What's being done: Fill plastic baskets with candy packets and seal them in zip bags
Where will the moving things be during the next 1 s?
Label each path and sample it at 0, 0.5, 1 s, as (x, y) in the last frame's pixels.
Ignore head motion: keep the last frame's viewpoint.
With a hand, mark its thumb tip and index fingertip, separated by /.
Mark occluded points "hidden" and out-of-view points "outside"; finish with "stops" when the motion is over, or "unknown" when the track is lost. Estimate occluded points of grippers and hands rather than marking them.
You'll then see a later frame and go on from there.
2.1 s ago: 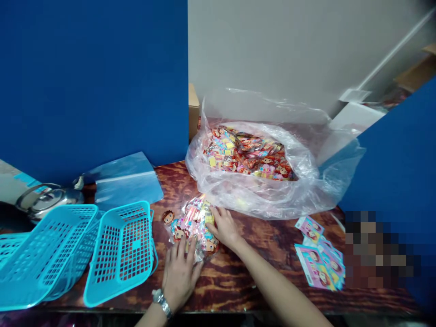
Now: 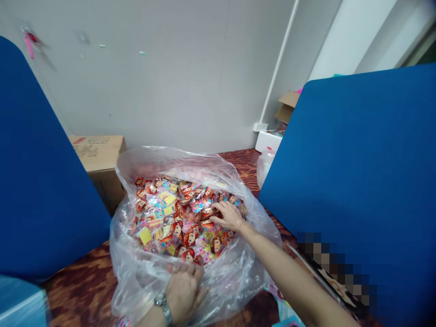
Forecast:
right hand: (211, 216)/(213, 208) (241, 149)/(240, 145) (215, 174)/(215, 178)

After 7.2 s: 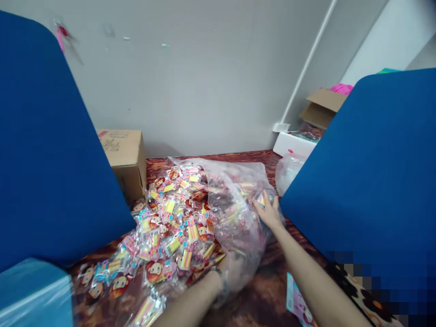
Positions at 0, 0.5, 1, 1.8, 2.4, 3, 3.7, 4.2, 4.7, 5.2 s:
right hand: (253, 202)/(263, 193) outside/(170, 289) outside outside outside outside outside outside outside outside

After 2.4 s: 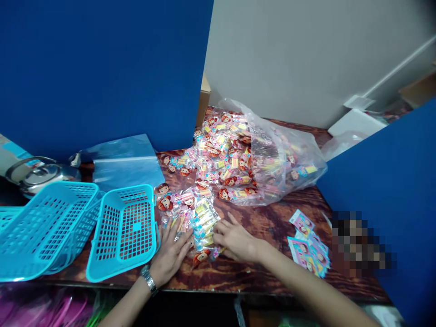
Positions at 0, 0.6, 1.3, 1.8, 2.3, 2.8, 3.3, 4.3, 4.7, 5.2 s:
stack of yellow candy packets: hidden hidden (209, 245) (209, 247) (207, 244) (206, 247) (207, 255) (205, 266) stops
left hand: (184, 243)/(192, 228) (180, 243)/(183, 226) (208, 273)/(211, 254) (207, 274)/(210, 255) (206, 271)/(211, 254) (200, 256)/(204, 236) (196, 255)/(202, 251) (194, 268)/(201, 259) (198, 271)/(202, 260) (198, 271)/(202, 261)
right hand: (220, 248)/(216, 240) (214, 236)/(212, 229) (219, 223)/(217, 214) (215, 225)/(214, 213) (218, 234)/(212, 216) (212, 254)/(209, 238) (212, 230)/(208, 224) (218, 226)/(213, 220) (215, 217)/(208, 212) (208, 212)/(204, 206)

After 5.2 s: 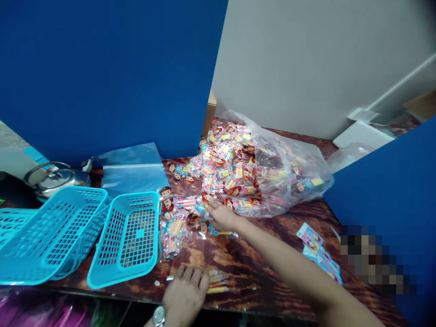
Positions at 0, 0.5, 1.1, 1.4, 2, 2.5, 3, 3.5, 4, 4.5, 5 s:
left hand: (202, 286)/(206, 274) (202, 287)/(206, 275) (201, 288)/(206, 275) (202, 289)/(206, 276) (201, 288)/(207, 277) (197, 286)/(202, 280) (195, 282)/(203, 271) (202, 286)/(203, 277) (200, 287)/(203, 279) (203, 291)/(204, 278) (199, 276)/(208, 253)
right hand: (213, 222)/(208, 216) (219, 206)/(216, 202) (217, 198)/(212, 192) (221, 208)/(215, 203) (209, 219)/(210, 209) (220, 242)/(219, 225) (211, 252)/(201, 228) (211, 272)/(203, 249) (227, 238)/(219, 240) (220, 245)/(216, 242) (217, 248)/(208, 248)

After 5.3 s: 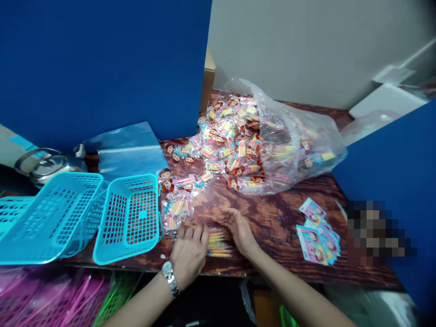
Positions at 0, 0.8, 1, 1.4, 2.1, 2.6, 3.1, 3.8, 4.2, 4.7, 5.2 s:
blue plastic basket: (129, 218) (129, 218) (129, 218) (122, 230) (126, 229) (119, 230) stops
stack of yellow candy packets: (211, 243) (183, 244) (127, 214) (137, 210) (140, 213) (139, 213) (138, 213) (137, 214) (128, 218) stops
stack of pink candy packets: hidden hidden hidden hidden hidden (177, 218) (177, 218) (177, 218) (177, 218) (186, 207) (218, 207)
candy packet with brown-haired cartoon figure: hidden hidden hidden hidden hidden hidden hidden hidden hidden (219, 214) (226, 232)
left hand: (202, 253)/(208, 227) (175, 259)/(173, 233) (136, 228)/(117, 211) (136, 214)/(129, 207) (152, 212)/(153, 190) (145, 212)/(151, 189) (145, 212)/(147, 189) (145, 208)/(146, 187) (137, 206)/(139, 183) (194, 236)/(193, 215) (223, 255)/(228, 237)
right hand: (237, 217)/(223, 216) (201, 202)/(195, 197) (162, 206)/(156, 205) (148, 231)/(153, 233) (147, 233)/(153, 235) (178, 186)/(176, 175) (198, 180)/(202, 181) (204, 177)/(208, 160) (223, 197)/(213, 190) (232, 219)/(221, 202) (220, 213)/(221, 207)

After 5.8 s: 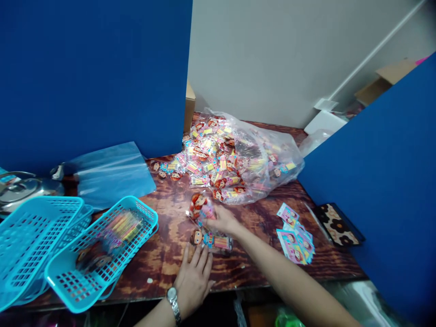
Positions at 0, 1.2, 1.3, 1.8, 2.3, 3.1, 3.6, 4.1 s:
stack of pink candy packets: hidden (205, 253) (206, 251) (202, 258) (202, 266) (201, 269) (200, 277) (201, 276)
candy packet with brown-haired cartoon figure: (213, 241) (203, 234) (203, 233) (205, 237) stops
left hand: (209, 278)/(212, 255) (192, 259)/(199, 238) (190, 255)/(198, 237) (191, 258)/(198, 250) (189, 267)/(198, 254) (186, 272)/(197, 260) (185, 279)/(195, 266) (187, 280)/(197, 267)

